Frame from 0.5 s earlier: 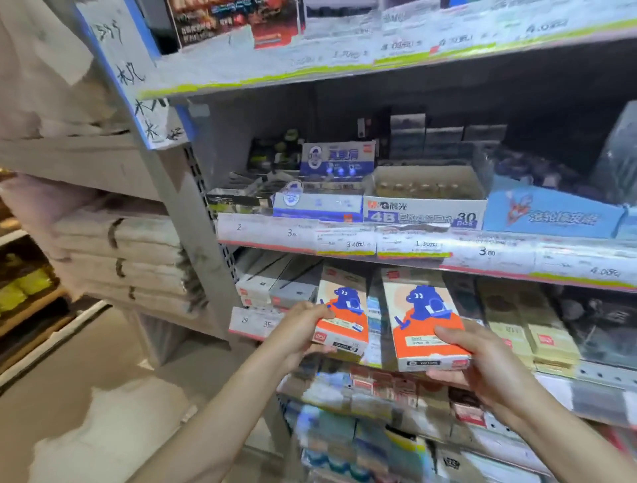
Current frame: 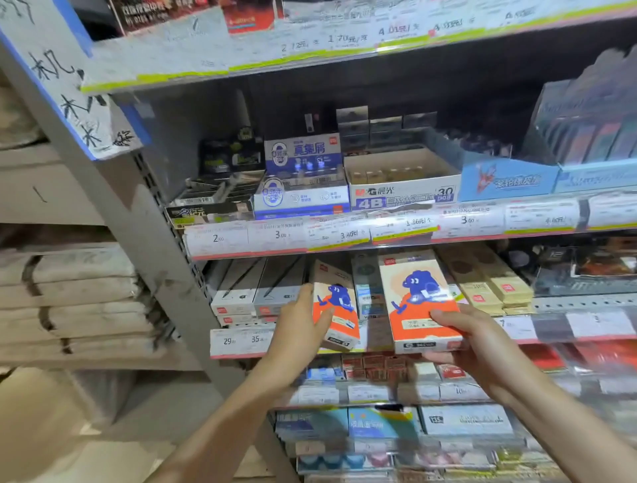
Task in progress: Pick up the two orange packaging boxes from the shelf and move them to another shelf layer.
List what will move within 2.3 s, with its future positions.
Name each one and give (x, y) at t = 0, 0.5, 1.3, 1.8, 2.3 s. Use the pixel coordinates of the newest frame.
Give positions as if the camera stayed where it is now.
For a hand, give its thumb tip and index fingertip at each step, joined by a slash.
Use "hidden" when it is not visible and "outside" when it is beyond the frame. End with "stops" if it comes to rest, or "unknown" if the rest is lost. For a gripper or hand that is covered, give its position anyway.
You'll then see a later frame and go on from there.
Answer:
orange and white box with blue cartoon figure: (335, 304) (337, 300) (321, 301) hidden hidden
orange and white box with blue cartoon figure: (418, 300) (422, 297) (345, 280) (329, 287) (331, 287)
left hand: (332, 305)/(320, 293) (334, 331)/(325, 299) (336, 328)/(314, 260) (330, 312)/(318, 280) (320, 307)/(318, 276)
right hand: (424, 315)/(412, 308) (427, 309)/(419, 304) (348, 272)/(355, 282) (335, 309)/(343, 294) (342, 307)/(334, 264)

